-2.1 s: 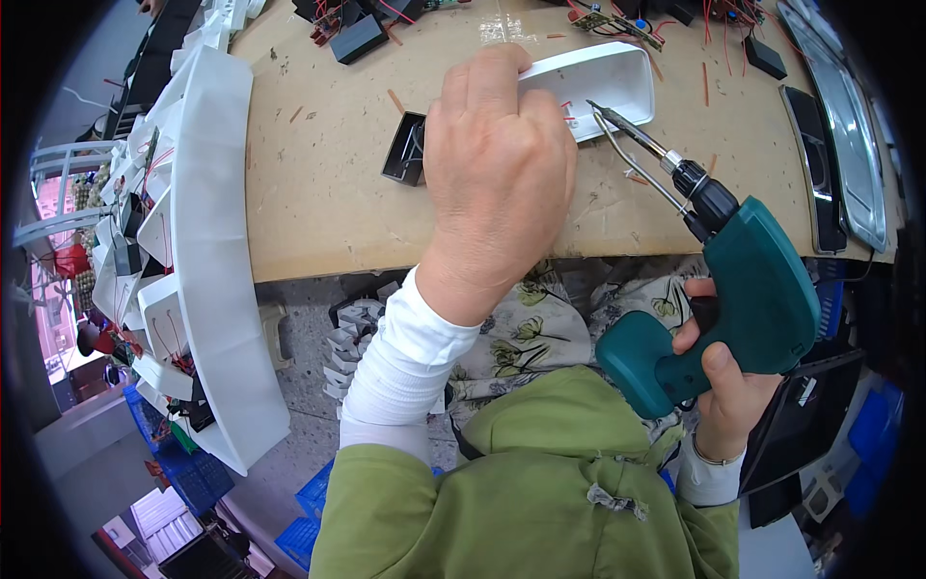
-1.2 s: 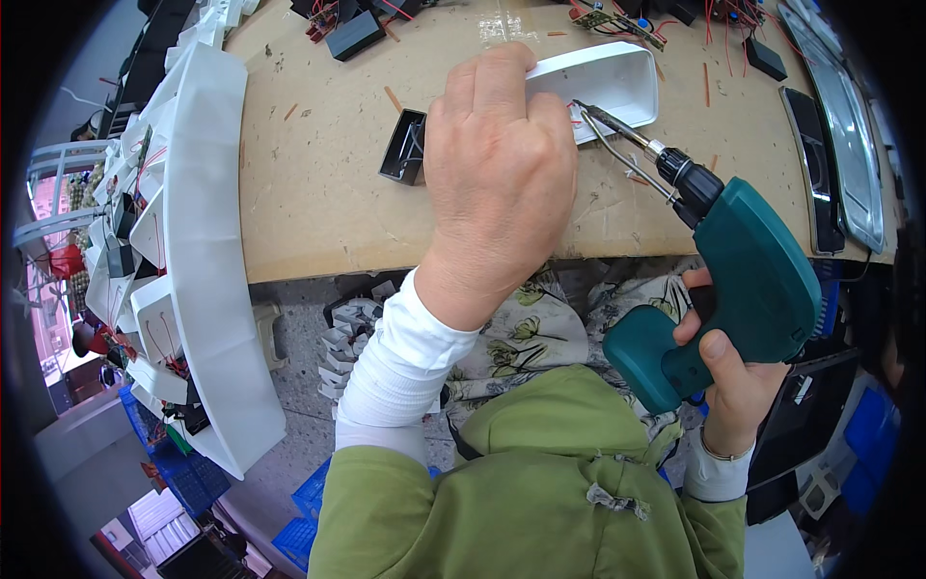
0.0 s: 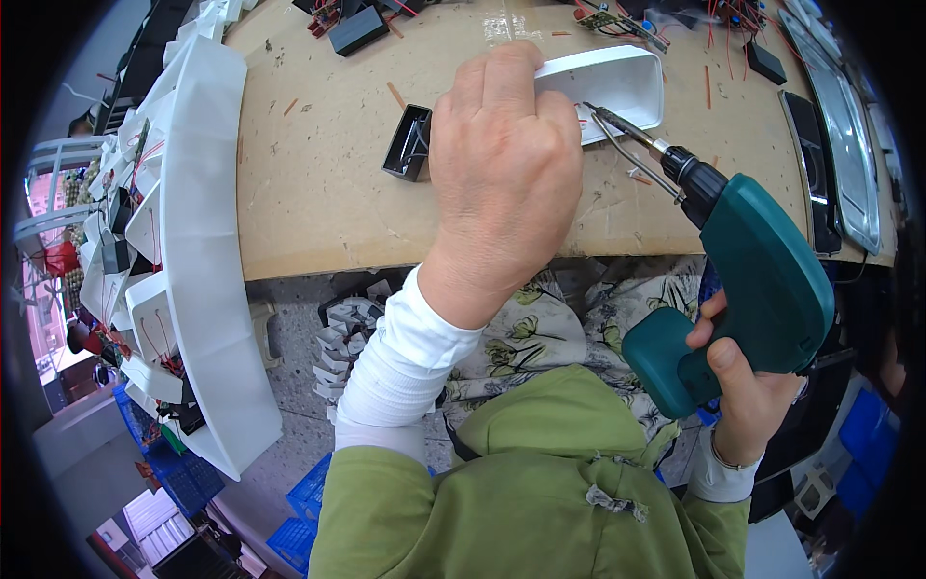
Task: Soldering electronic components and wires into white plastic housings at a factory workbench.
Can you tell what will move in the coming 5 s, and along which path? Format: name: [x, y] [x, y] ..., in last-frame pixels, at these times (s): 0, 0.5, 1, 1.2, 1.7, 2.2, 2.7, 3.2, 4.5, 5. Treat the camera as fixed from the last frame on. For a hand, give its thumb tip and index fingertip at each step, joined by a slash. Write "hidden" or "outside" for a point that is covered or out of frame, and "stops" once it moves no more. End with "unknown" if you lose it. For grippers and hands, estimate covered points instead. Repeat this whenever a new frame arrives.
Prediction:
left hand: [550, 117]/[544, 110] [556, 118]/[547, 110] [555, 118]/[550, 109] [554, 115]/[549, 106] [558, 116]/[552, 105] [559, 117]/[553, 107] [560, 119]/[553, 108] [560, 122]/[552, 111] [551, 101]/[529, 60] [563, 95]/[545, 79]
right hand: [722, 339]/[734, 275] [716, 347]/[746, 265] [728, 345]/[749, 265] [727, 345]/[750, 265] [717, 342]/[739, 265] [709, 342]/[732, 271] [715, 345]/[742, 265] [719, 347]/[748, 263] [733, 349]/[755, 262] [740, 344]/[747, 256]

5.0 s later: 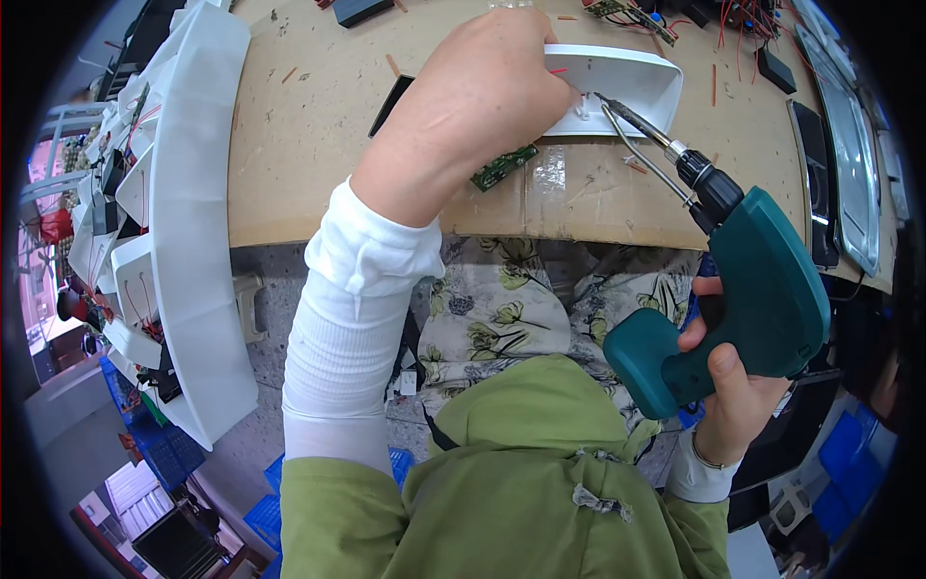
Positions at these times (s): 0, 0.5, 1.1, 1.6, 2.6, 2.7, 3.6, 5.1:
teal soldering gun: [757, 271] [752, 268] [755, 268] [760, 271] [746, 300] [763, 317] [784, 325] [792, 336]
white plastic housing: [611, 91] [611, 90] [611, 90] [612, 90] [580, 93] [580, 93] [585, 87] [606, 91]
black box with green circuit board and red wires: [389, 106] [393, 104] [395, 105] [396, 105] [484, 165] [487, 163] hidden [395, 111]
left hand: [563, 76]/[546, 60] [560, 71]/[540, 62] [557, 70]/[537, 64] [550, 67]/[533, 65] [532, 88]/[516, 68] [528, 89]/[515, 70] [532, 89]/[517, 41] [549, 125]/[548, 113]
right hand: [730, 344]/[742, 257] [725, 339]/[739, 256] [714, 344]/[739, 270] [722, 348]/[747, 268] [715, 369]/[742, 297] [726, 384]/[753, 303] [748, 397]/[776, 297] [766, 413]/[774, 308]

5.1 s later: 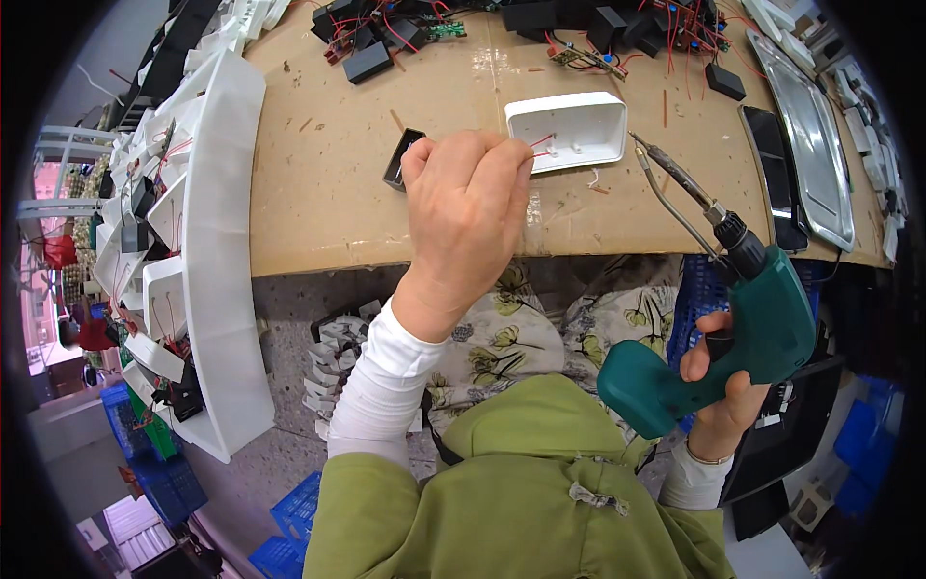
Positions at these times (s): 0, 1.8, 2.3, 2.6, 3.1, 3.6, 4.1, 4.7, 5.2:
teal soldering gun: [758, 311] [718, 260] [712, 242] [710, 241] [710, 241] [714, 252] [715, 253] [721, 258] [727, 265]
left hand: [523, 164]/[522, 155] [534, 133]/[531, 132] [533, 129]/[536, 125] [534, 127]/[537, 125] unknown
right hand: [744, 381]/[740, 293] [705, 318]/[705, 248] [697, 301]/[697, 236] [694, 300]/[695, 234] [686, 302]/[694, 238] [687, 313]/[699, 245] [693, 310]/[701, 242] [700, 315]/[709, 244] [705, 324]/[714, 249]

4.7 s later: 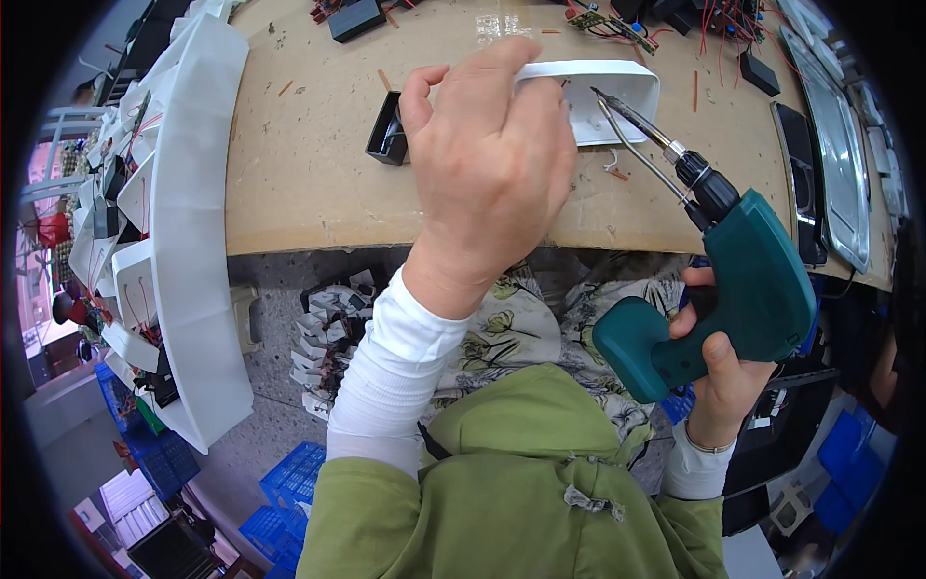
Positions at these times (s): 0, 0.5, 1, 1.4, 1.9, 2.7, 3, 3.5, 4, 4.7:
teal soldering gun: [748, 269] [754, 279] [761, 275] [777, 248] [772, 226] [773, 228] [780, 244] [776, 231] [775, 229] [809, 285]
white plastic housing: [593, 103] [592, 102] [601, 100] [611, 87] [613, 85] [616, 85] [617, 84] [617, 86] [618, 87] [605, 86]
black box with green circuit board and red wires: [388, 129] [383, 128] [397, 105] [527, 124] [532, 121] [535, 122] [536, 123] [535, 125] [535, 126] [525, 128]
left hand: [549, 104]/[547, 86] [537, 81]/[514, 69] [557, 76]/[536, 66] [572, 63]/[548, 59] [570, 54]/[542, 58] [568, 56]/[540, 62] [559, 52]/[528, 52] [562, 52]/[532, 54] [567, 60]/[534, 60] [570, 59]/[562, 51]
right hand: [721, 334]/[733, 249] [725, 345]/[738, 255] [730, 344]/[747, 251] [735, 321]/[762, 235] [730, 302]/[757, 217] [733, 302]/[754, 235] [741, 318]/[763, 237] [732, 308]/[763, 226] [738, 305]/[762, 225] [774, 365]/[795, 258]

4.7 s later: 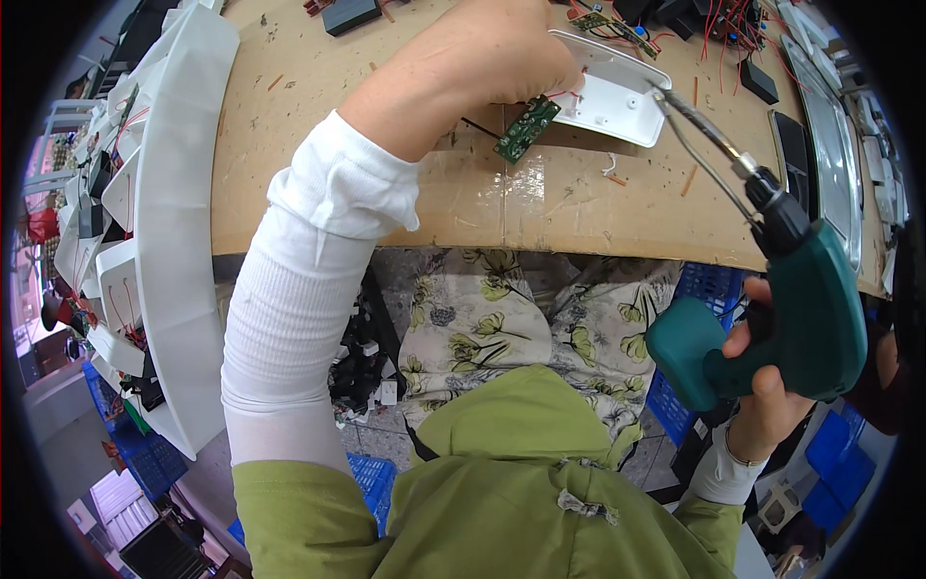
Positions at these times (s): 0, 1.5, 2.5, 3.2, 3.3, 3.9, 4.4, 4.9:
teal soldering gun: [805, 297] [811, 333] [812, 303] [802, 240] [806, 232] [813, 279] [817, 333] [818, 323]
white plastic housing: [608, 90] [589, 111] [58, 285] [59, 277] stops
black box with green circuit board and red wires: [527, 129] [506, 164] [95, 302] hidden hidden hidden hidden hidden
white plastic housing: hidden hidden hidden outside outside outside [523, 91] [517, 87]
left hand: [577, 61]/[568, 53] [527, 99]/[502, 82] [58, 273]/[61, 285] outside outside outside [499, 121]/[498, 32] outside
right hand: [769, 374]/[790, 269] [778, 387]/[796, 299] [784, 355]/[794, 273] [799, 297]/[787, 214] [812, 296]/[795, 209] [803, 347]/[785, 249] [794, 400]/[795, 296] [795, 395]/[794, 291]

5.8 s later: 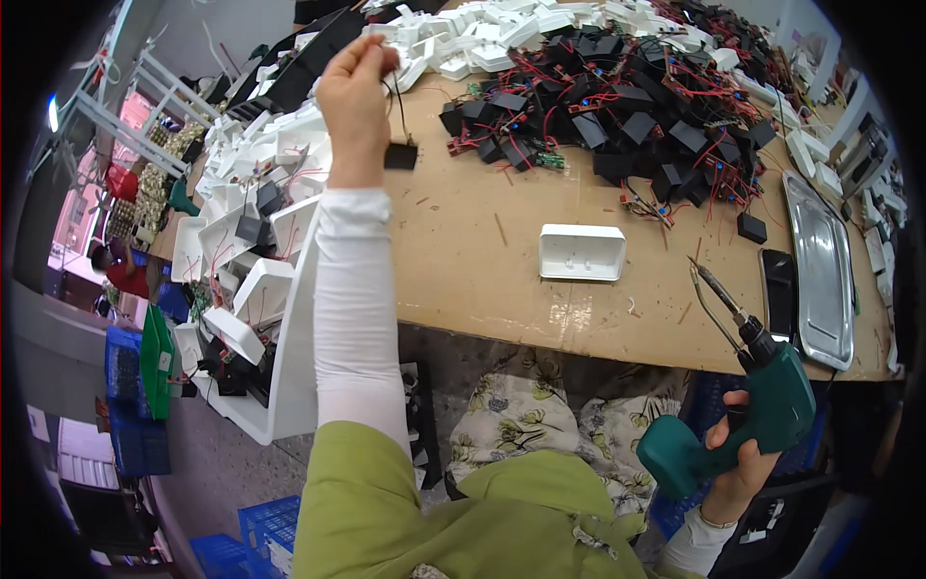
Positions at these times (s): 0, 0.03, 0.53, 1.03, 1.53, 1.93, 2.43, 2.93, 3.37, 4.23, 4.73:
teal soldering gun: [774, 398] [774, 400] [772, 401] [768, 411] [760, 408] [751, 407] [739, 403] [730, 400] [709, 390] [692, 388] [690, 384]
black box with green circuit board and red wires: [401, 155] [396, 171] [448, 247] [485, 244] [487, 246] [483, 245] [484, 245] [483, 235] [477, 231] [483, 230] [486, 229]
left hand: [375, 45]/[382, 36] [382, 57]/[390, 48] [541, 295]/[546, 294] [538, 313]/[548, 308] [549, 315]/[556, 309] [550, 309]/[554, 302] [541, 309]/[549, 303] [543, 296]/[543, 290] [548, 268]/[547, 260] [567, 259]/[564, 250] [568, 254]/[566, 247]
right hand: [754, 444]/[762, 378] [754, 447]/[763, 380] [748, 454]/[759, 385] [743, 463]/[755, 395] [734, 465]/[746, 397] [725, 464]/[735, 395] [712, 460]/[724, 391] [708, 453]/[717, 389] [683, 436]/[703, 378] [662, 428]/[689, 378] [660, 422]/[687, 372]

